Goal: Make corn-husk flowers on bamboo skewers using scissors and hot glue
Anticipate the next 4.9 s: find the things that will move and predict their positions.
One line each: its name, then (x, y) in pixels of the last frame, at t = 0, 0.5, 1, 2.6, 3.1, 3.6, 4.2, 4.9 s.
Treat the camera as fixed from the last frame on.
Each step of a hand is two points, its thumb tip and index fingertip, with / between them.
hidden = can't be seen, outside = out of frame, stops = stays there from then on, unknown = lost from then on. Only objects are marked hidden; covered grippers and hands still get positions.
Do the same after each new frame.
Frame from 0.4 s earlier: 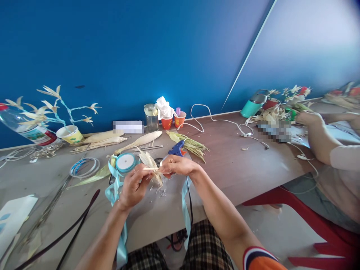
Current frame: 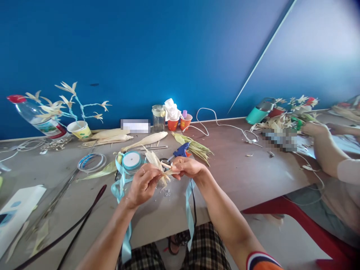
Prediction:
bamboo skewer: (168, 166) (186, 152) (183, 148) (187, 155) (179, 149) (174, 152) (179, 160) (190, 177)
small corn-husk flower: (167, 173) (164, 167) (164, 167) (158, 160) (149, 151) (146, 152) (148, 151) (155, 156)
left hand: (158, 175)/(161, 177) (154, 172)/(157, 173) (157, 170)/(157, 173) (155, 165)/(154, 167) (146, 160)/(144, 160) (145, 159)/(145, 162) (149, 159)/(145, 159) (158, 165)/(155, 163)
right hand: (171, 169)/(178, 178) (187, 145)/(184, 158) (167, 160)/(170, 161) (162, 158)/(166, 160) (164, 154)/(170, 157) (166, 158)/(169, 154) (160, 160)/(155, 160) (159, 158)/(159, 160)

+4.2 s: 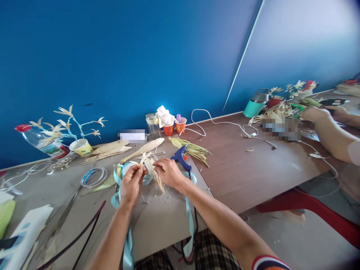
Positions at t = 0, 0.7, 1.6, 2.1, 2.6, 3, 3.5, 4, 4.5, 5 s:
bamboo skewer: (168, 167) (170, 181) stops
small corn-husk flower: (143, 160) (150, 165) (143, 169) (142, 166) (141, 163) (133, 160) (132, 160) (133, 160) (130, 158) (117, 162)
broad dried corn husk: (154, 173) (154, 173) (154, 173) (154, 173) (154, 173) (154, 173) (154, 173) (151, 167) (148, 161) (137, 174)
left hand: (144, 168)/(142, 168) (154, 173)/(152, 171) (150, 173)/(149, 172) unknown
right hand: (156, 168)/(152, 168) (153, 167)/(153, 168) (155, 164)/(154, 166) (155, 164)/(154, 167) (159, 162)/(158, 166) (166, 162)/(163, 160) (163, 161)/(160, 162) (156, 173)/(156, 166) (161, 169)/(158, 169) (158, 176)/(157, 181)

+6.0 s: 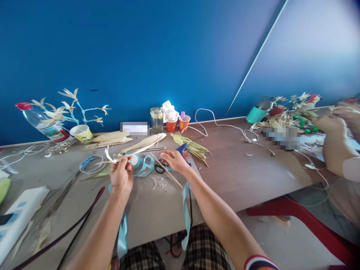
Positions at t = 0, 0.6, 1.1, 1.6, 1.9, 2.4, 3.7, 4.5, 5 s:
small corn-husk flower: (111, 157) (133, 156) (129, 155) (134, 154) (139, 155) (144, 157) (133, 155) stops
broad dried corn husk: (142, 149) (166, 144) (167, 149) (172, 148) (173, 145) (171, 145) (147, 135) (148, 139) (150, 135)
left hand: (130, 157)/(126, 159) (146, 161)/(147, 160) (142, 159)/(140, 160) (145, 160)/(144, 161) (149, 162)/(147, 165) (150, 166)/(147, 168) (144, 161)/(140, 166) (145, 161)/(141, 165) (147, 162)/(143, 166)
right hand: (162, 154)/(159, 155) (163, 153)/(165, 154) (158, 158)/(160, 161) (162, 153)/(163, 155) (166, 150)/(167, 153) (165, 149)/(166, 156) (165, 167)/(165, 166) (172, 155)/(173, 154) (162, 168)/(162, 165)

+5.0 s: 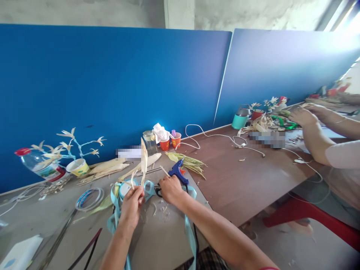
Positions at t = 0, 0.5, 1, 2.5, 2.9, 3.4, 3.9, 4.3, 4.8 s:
small corn-husk flower: (133, 180) (130, 180) (129, 180) (122, 181) (130, 179) (130, 179) (129, 179) stops
broad dried corn husk: (144, 160) (140, 162) (136, 153) (125, 156) (137, 154) (140, 155) (141, 154) (140, 156) (136, 170)
black-handled scissors: (158, 191) (160, 184) (155, 185) (147, 194) (148, 191) stops
left hand: (145, 186)/(141, 192) (142, 186)/(139, 190) (143, 185)/(141, 187) (137, 186)/(135, 189) (142, 187)/(141, 190) stops
right hand: (162, 190)/(161, 187) (164, 184)/(162, 182) (159, 185)/(156, 185) (149, 200)/(147, 195) (147, 196)/(147, 192) (147, 196)/(147, 192) (146, 196)/(147, 193) (147, 195)/(147, 194) (150, 194)/(149, 193)

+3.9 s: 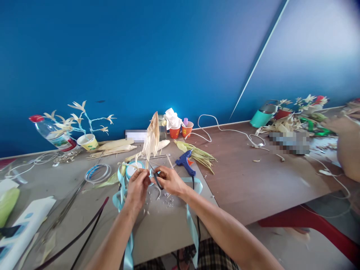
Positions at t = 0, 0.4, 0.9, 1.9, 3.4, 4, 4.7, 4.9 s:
bamboo skewer: (171, 164) (171, 164) (171, 164) (171, 164) (181, 190) (182, 194) stops
small corn-husk flower: (137, 160) (136, 161) (135, 162) (134, 164) (143, 164) (150, 164) (145, 163) (145, 163)
broad dried corn husk: (152, 137) (150, 139) (144, 153) (139, 157) stops
black-handled scissors: (155, 175) (155, 175) (156, 175) (161, 171) (170, 159) (164, 163) (161, 165) (160, 166)
left hand: (149, 170)/(147, 174) (149, 170)/(146, 174) (147, 170)/(144, 173) (145, 168)/(143, 171) (153, 171)/(151, 175) (159, 173)/(157, 176) (156, 171)/(153, 172) (155, 171)/(154, 171)
right hand: (153, 180)/(153, 177) (153, 179)/(153, 178) (156, 179)/(155, 177) (158, 174)/(157, 168) (164, 163)/(169, 156) (158, 169)/(163, 160) (156, 172)/(161, 162) (154, 175)/(159, 165)

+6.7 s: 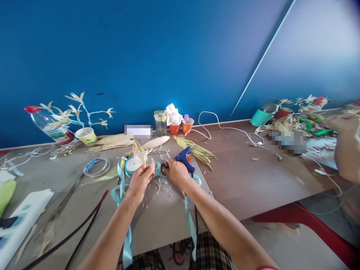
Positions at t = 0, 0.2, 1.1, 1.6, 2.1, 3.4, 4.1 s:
bamboo skewer: (175, 174) (168, 158) (168, 158) (168, 158) hidden hidden hidden
small corn-husk flower: (146, 157) (147, 158) (147, 158) (147, 159) (151, 161) (162, 164) (163, 164)
black-handled scissors: (164, 167) (164, 169) (165, 172) (164, 170) (167, 153) (175, 151) (175, 151)
left hand: (156, 167)/(153, 173) (157, 167)/(153, 172) (157, 168)/(155, 173) (155, 167)/(152, 172) (153, 167)/(149, 174) (162, 175)/(160, 171) (163, 174)/(163, 176)
right hand: (165, 168)/(165, 162) (165, 168)/(165, 167) (165, 173)/(168, 176) (166, 170)/(165, 164) (165, 161)/(163, 154) (167, 156)/(171, 151) (168, 155)/(171, 150)

